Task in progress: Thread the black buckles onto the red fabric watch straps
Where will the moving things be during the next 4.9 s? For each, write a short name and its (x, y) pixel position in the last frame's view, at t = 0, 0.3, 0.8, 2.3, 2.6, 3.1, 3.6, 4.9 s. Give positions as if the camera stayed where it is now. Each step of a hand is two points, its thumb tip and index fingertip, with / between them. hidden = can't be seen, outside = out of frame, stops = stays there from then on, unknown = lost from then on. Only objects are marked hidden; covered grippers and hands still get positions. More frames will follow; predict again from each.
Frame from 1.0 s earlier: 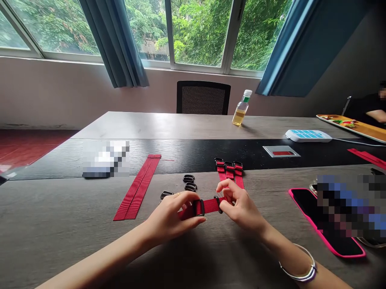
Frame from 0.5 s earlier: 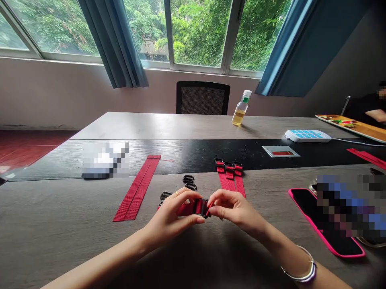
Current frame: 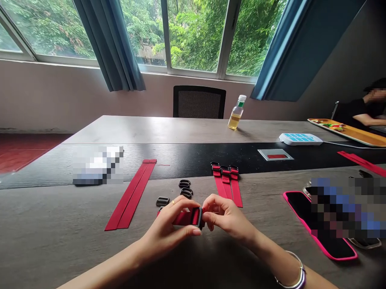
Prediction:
red watch strap with black buckles: (187, 218) (187, 215) (189, 225) (193, 213) (193, 210) (192, 214) (190, 220) (188, 219)
left hand: (201, 229)/(200, 211) (199, 226)/(198, 211) (201, 236)/(200, 221) (200, 223)/(204, 217) (199, 222)/(199, 218) (201, 227)/(203, 211) (203, 230)/(201, 217) (199, 228)/(204, 213)
right hand: (200, 217)/(205, 214) (201, 211)/(201, 210) (199, 213)/(205, 212) (202, 219)/(196, 222) (209, 209)/(207, 213) (205, 213)/(203, 218) (198, 222)/(202, 214) (193, 226)/(200, 209)

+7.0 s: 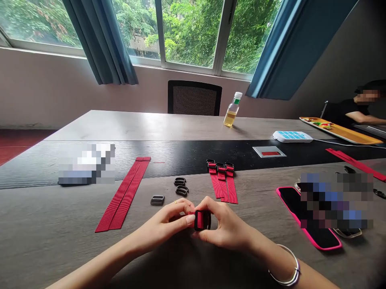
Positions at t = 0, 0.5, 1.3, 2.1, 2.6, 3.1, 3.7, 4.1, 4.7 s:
red watch strap with black buckles: (198, 220) (193, 213) (198, 217) (197, 223) (190, 217) (183, 214) (186, 214) (195, 210) (195, 216)
left hand: (196, 217)/(192, 227) (190, 203)/(186, 219) (192, 209)/(187, 224) (193, 220)/(187, 235) (199, 235)/(198, 209) (193, 219)/(197, 205) (195, 226)/(196, 208) (199, 225)/(193, 219) (196, 209)/(188, 217)
right hand: (192, 237)/(196, 219) (196, 223)/(197, 210) (190, 240)/(194, 211) (198, 247)/(194, 221) (195, 228)/(197, 214) (195, 216)/(203, 227) (200, 219)/(216, 231) (210, 199)/(216, 214) (195, 230)/(197, 206)

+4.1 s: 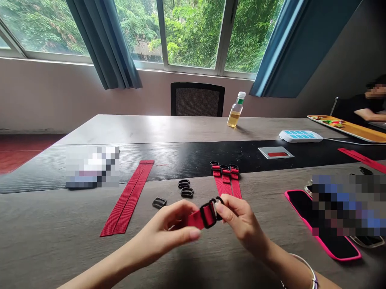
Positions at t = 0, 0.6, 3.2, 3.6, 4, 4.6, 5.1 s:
red watch strap with black buckles: (199, 218) (199, 223) (209, 181) stops
red fabric watch strap: (135, 197) (135, 197) (135, 197) (135, 201) (131, 194) (166, 236) (244, 254)
left hand: (204, 233)/(198, 225) (200, 216)/(193, 224) (140, 184)/(141, 185) (152, 176)/(139, 193) (152, 175)/(133, 192) (186, 216)/(184, 227) outside/(213, 288)
right hand: (214, 205)/(222, 221) (200, 239)/(202, 212) (177, 259)/(171, 225) (175, 267)/(169, 229) (176, 261)/(173, 231) (178, 277)/(162, 283) (197, 256)/(181, 252)

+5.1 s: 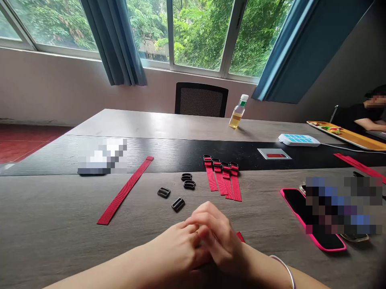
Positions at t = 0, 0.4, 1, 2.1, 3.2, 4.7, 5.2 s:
red fabric watch strap: (240, 237) (202, 256) (224, 226) (229, 214) (230, 213) (224, 212) (212, 220)
black oval loop buckle: (189, 185) (189, 185) (190, 185) (197, 196) hidden hidden (206, 218)
black rectangular slider buckle: (178, 205) (178, 205) (178, 205) hidden (180, 201) (198, 201) (196, 199)
left hand: (200, 269)/(211, 264) (181, 194)/(182, 203) (190, 189)/(190, 188) (199, 198)/(199, 193) (180, 210)/(182, 199) (202, 210)/(204, 193) (202, 211)/(201, 195)
right hand: (201, 228)/(186, 227) (202, 247)/(203, 235) (199, 221)/(195, 224) (200, 199)/(198, 199) (201, 200)/(201, 204) (201, 200)/(194, 190) (208, 193)/(209, 195)

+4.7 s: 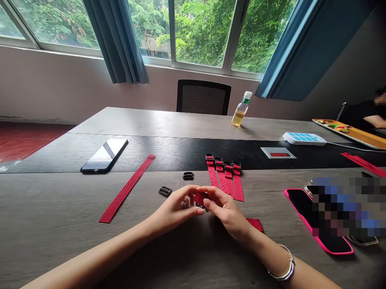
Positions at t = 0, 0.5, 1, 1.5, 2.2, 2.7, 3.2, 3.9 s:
red fabric watch strap: (226, 213) (215, 221) (209, 221) (207, 221) (207, 229) (207, 195) (201, 203) (210, 207)
black oval loop buckle: hidden (208, 219) (208, 219) (206, 223) (202, 230) hidden hidden (226, 205)
black rectangular slider buckle: (200, 201) (197, 199) (196, 203) (201, 208) (202, 205) (213, 197) (207, 204) (204, 207)
left hand: (204, 210)/(206, 193) (204, 211)/(203, 195) (204, 213)/(204, 199) (208, 218)/(205, 203) (205, 201)/(196, 210) (189, 183)/(183, 195) (194, 197)/(197, 189) (206, 216)/(209, 200)
right hand: (203, 200)/(196, 190) (211, 194)/(212, 195) (204, 201)/(209, 203) (201, 204)/(206, 199) (196, 214)/(203, 200) (211, 203)/(208, 189) (203, 214)/(198, 188) (230, 212)/(231, 208)

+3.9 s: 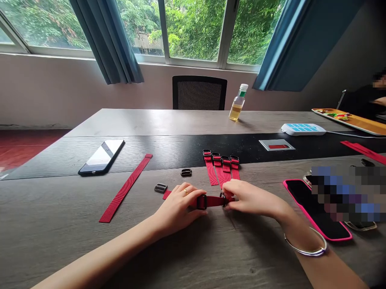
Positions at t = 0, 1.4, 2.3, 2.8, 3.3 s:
red fabric watch strap: (208, 201) (200, 196) (198, 200) (196, 195) (197, 201)
black rectangular slider buckle: (202, 202) (199, 195) (201, 201) (199, 195) (199, 201)
left hand: (204, 211)/(207, 195) (198, 201)/(204, 187) (202, 212)/(208, 193) (200, 206)/(206, 187) (203, 213)/(208, 194)
right hand: (227, 205)/(229, 202) (206, 190)/(202, 189) (203, 194)/(210, 196) (206, 189)/(207, 189) (202, 194)/(205, 193)

